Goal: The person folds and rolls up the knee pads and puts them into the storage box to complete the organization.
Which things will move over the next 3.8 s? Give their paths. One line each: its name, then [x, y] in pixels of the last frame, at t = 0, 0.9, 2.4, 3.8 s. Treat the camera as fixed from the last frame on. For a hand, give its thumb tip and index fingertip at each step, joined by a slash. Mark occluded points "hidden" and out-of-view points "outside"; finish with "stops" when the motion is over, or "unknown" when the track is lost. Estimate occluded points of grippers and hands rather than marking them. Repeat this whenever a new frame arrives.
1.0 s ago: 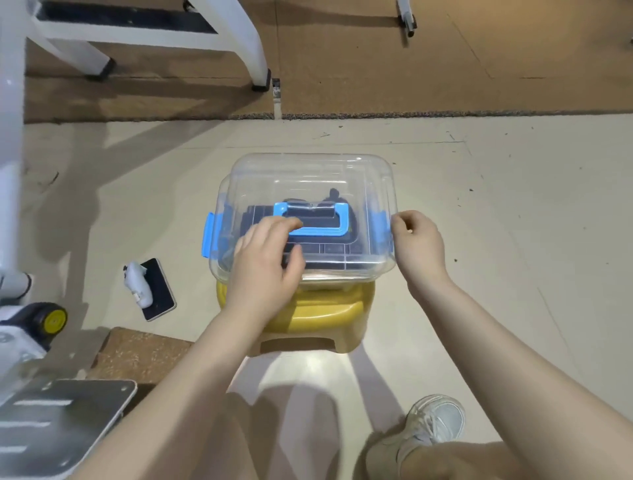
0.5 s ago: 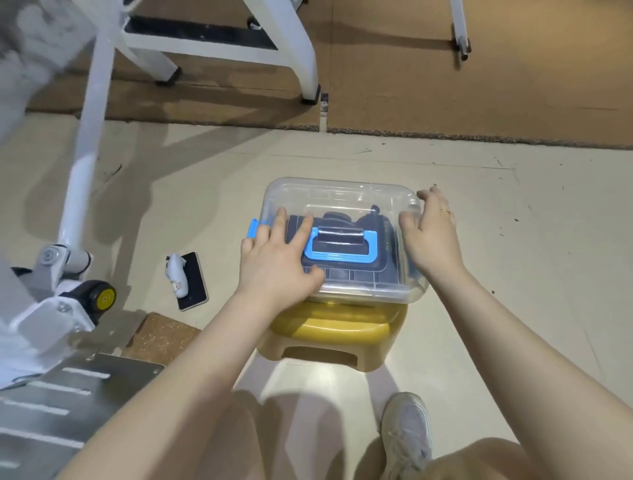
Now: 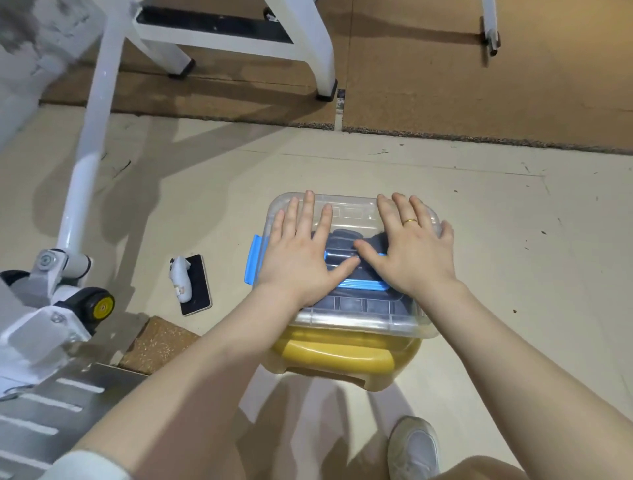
left hand: [357, 254]/[328, 198] [283, 187]/[288, 206] [318, 238]/[325, 211] [343, 289]/[331, 244]
right hand: [357, 238]/[380, 193] [358, 235]/[383, 192] [346, 252]/[337, 210] [359, 304]/[360, 256]

